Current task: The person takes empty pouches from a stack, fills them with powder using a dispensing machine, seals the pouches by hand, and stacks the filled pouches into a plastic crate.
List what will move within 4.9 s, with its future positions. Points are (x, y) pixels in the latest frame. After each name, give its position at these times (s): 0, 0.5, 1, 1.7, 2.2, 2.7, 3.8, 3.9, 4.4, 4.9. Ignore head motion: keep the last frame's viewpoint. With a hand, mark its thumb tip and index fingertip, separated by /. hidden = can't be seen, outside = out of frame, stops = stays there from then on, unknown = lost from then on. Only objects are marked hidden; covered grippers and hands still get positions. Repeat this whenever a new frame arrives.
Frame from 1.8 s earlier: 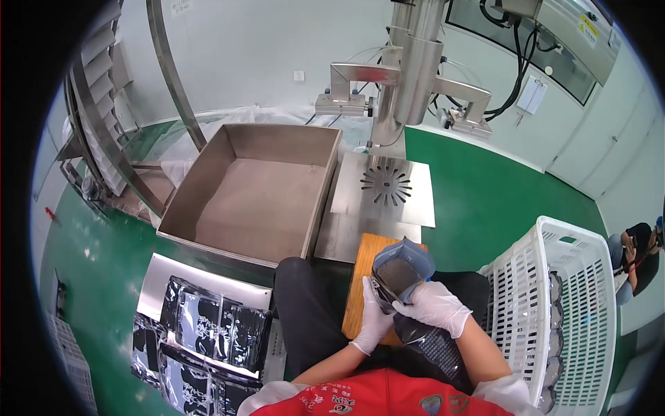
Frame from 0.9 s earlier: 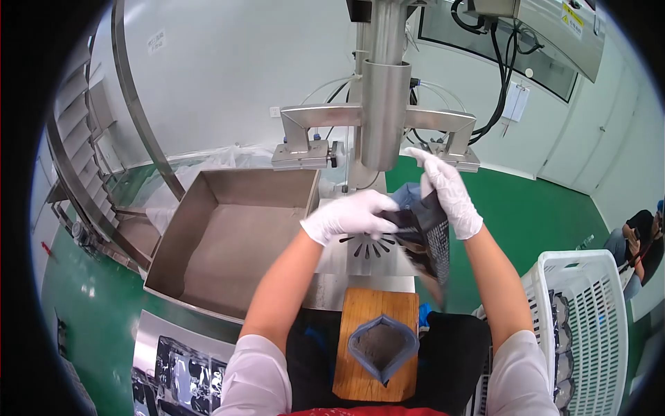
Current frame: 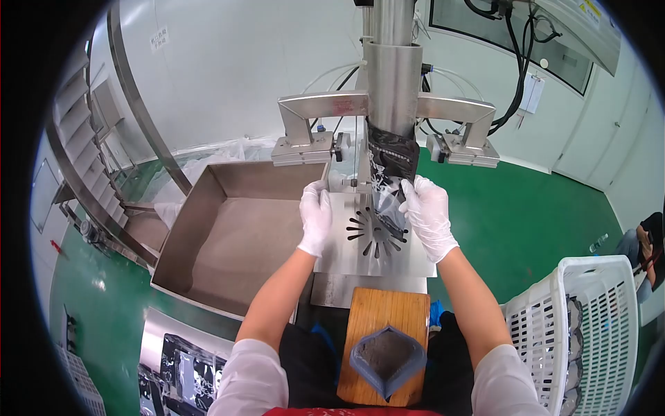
black printed stand-up pouch: (388, 361) (388, 361) (386, 354) (390, 355) (393, 364) (392, 364) (403, 405) (400, 406) (398, 401) outside
left hand: (331, 189)/(327, 177) (314, 275)/(319, 290) (373, 381)/(367, 364) (359, 356)/(368, 347) (353, 372)/(371, 368) (410, 336)/(409, 338) (373, 377)/(373, 377) (371, 377)/(369, 379) (359, 360)/(360, 360) (323, 299)/(336, 325)
right hand: (403, 182)/(408, 194) (402, 288)/(388, 275) (410, 338)/(408, 332) (435, 328)/(433, 340) (428, 317)/(435, 337) (420, 320)/(419, 329) (388, 393)/(396, 379) (385, 393)/(393, 382) outside/(441, 412) (597, 357)/(598, 324)

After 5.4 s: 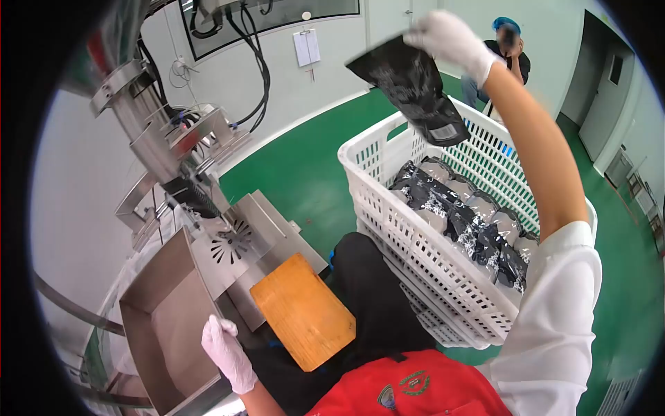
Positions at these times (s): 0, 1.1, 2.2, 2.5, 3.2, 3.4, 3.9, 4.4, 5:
black printed stand-up pouch: (414, 88) hidden hidden hidden (427, 172) stops
black printed stand-up pouch: outside outside outside outside (200, 339) (217, 325) (246, 284) (279, 288) (265, 312)
left hand: (213, 317)/(229, 330) (212, 400)/(225, 401) outside (216, 415)/outside (242, 314)/(244, 314) (247, 299)/(247, 306) (251, 292)/(254, 301) (348, 331)/(344, 334) (237, 302)/(240, 304)
right hand: (412, 44)/(420, 44) (408, 142)/(403, 140) (247, 361)/(246, 365) (237, 384)/(223, 377) (247, 316)/(241, 310) (250, 303)/(255, 301) (270, 313)/(257, 309) (253, 289)/(244, 277) (276, 321)/(247, 288)

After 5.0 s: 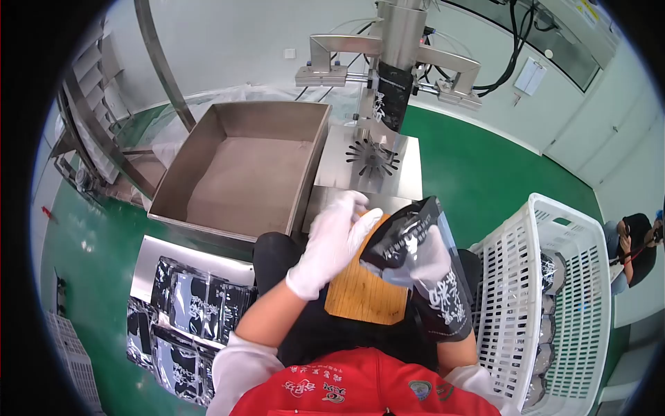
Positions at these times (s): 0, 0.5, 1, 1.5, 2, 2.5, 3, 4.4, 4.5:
black printed stand-up pouch: (389, 104) (389, 104) (389, 104) (389, 104) (389, 104) (379, 126) (361, 228) (363, 222) (363, 222)
black printed stand-up pouch: (424, 265) (419, 271) (371, 230) (420, 225) (426, 206) (423, 202) (416, 316) (390, 124) (393, 116)
left hand: (389, 226)/(380, 226) (387, 226)/(380, 227) (310, 182)/(319, 191) (332, 153)/(331, 167) (361, 143)/(352, 126) (371, 149)/(375, 150) (382, 262)/(340, 231) (379, 92)/(377, 91) (383, 88)/(380, 86)
right hand: (411, 277)/(403, 222) (391, 276)/(388, 241) (442, 274)/(430, 271) (483, 206)/(476, 205) (410, 147)/(415, 137) (391, 121)/(401, 132) (369, 257)/(381, 260) (425, 97)/(434, 86) (396, 117)/(409, 107)

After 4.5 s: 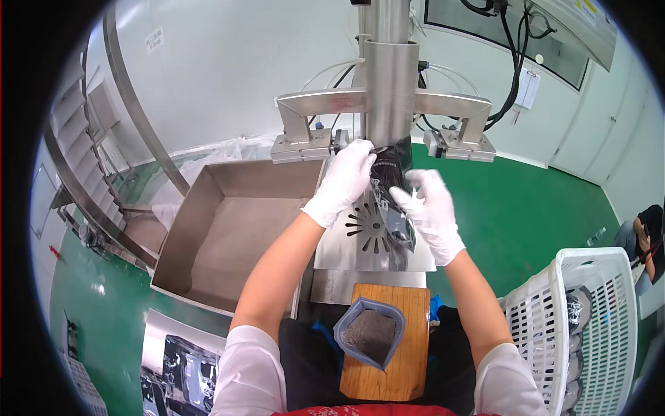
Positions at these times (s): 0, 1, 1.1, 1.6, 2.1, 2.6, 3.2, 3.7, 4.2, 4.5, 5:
black printed stand-up pouch: (369, 333) (370, 334) (370, 335) (388, 331) (389, 340) (396, 348) (406, 345) (401, 358) (396, 386) (397, 385) (428, 412)
black printed stand-up pouch: (393, 192) (385, 167) stops
left hand: (376, 157)/(372, 154) (353, 354)/(335, 346) (395, 380)/(352, 351) (370, 352)/(374, 339) (357, 356)/(361, 350) (382, 324)/(403, 342) (408, 346)/(407, 349) (365, 365)/(363, 361) (376, 369)/(366, 368) (374, 368)/(366, 370) (353, 333)/(360, 340)
right hand: (397, 195)/(412, 176) (372, 309)/(353, 293) (368, 311)/(348, 299) (413, 331)/(405, 317) (430, 313)/(430, 319) (420, 308)/(421, 318) (427, 300)/(427, 306) (447, 329)/(449, 339) (397, 383)/(404, 374) (434, 393)/(436, 385) (498, 414)/(501, 406)

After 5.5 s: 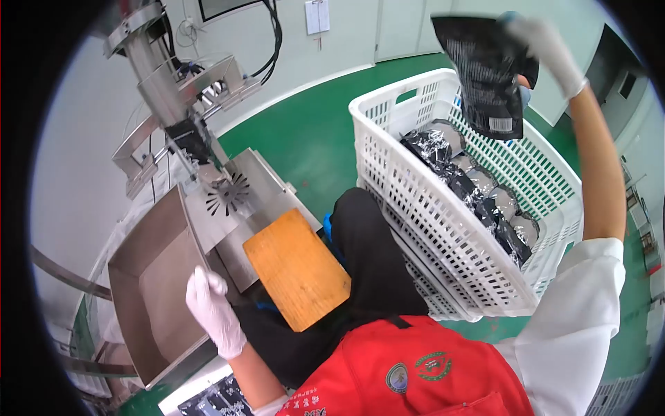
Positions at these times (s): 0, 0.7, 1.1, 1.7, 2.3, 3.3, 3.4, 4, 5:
black printed stand-up pouch: (483, 78) hidden hidden hidden (461, 163) stops
black printed stand-up pouch: (220, 409) (220, 409) (220, 409) (216, 413) (203, 289) (228, 261) (251, 253) (254, 279) (263, 264)
left hand: (199, 270)/(212, 288) (213, 355)/(220, 355) (258, 393)/(243, 400) (203, 407)/(202, 404) (207, 278)/(210, 278) (254, 269)/(253, 267) (298, 247)/(297, 251) (345, 294)/(341, 292) (208, 268)/(215, 275)
right hand: (516, 30)/(514, 33) (450, 173)/(455, 153) (424, 92)/(418, 84) (228, 351)/(226, 342) (230, 277)/(233, 270) (275, 258)/(268, 246) (269, 293)/(260, 275) (238, 280)/(229, 246) (268, 304)/(235, 279)

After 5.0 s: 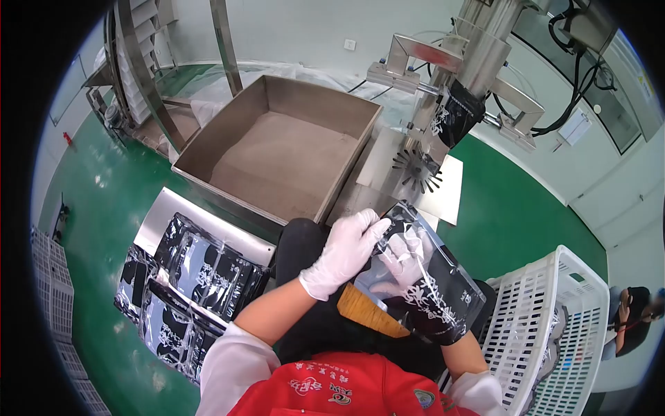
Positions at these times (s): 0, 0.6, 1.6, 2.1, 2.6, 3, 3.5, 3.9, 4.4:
black printed stand-up pouch: (454, 120) (454, 120) (454, 120) (437, 148) (400, 260) (407, 258) stops
black printed stand-up pouch: (421, 276) (403, 239) (454, 223) (459, 235) (429, 345) (499, 282) (466, 181) (458, 133) (459, 120)
left hand: (385, 222)/(378, 229) (343, 182)/(353, 190) (414, 157)/(407, 141) (437, 183)/(426, 160) (393, 286)/(366, 249) (368, 232)/(377, 211) (448, 148)/(445, 151) (446, 109)/(446, 103) (400, 127)/(398, 114)
right hand: (373, 291)/(381, 247) (442, 290)/(439, 282) (469, 171)/(476, 167) (447, 147)/(450, 157) (402, 298)/(411, 300) (507, 206)/(497, 197) (496, 129)/(488, 123) (492, 133)/(503, 123) (465, 129)/(465, 137)

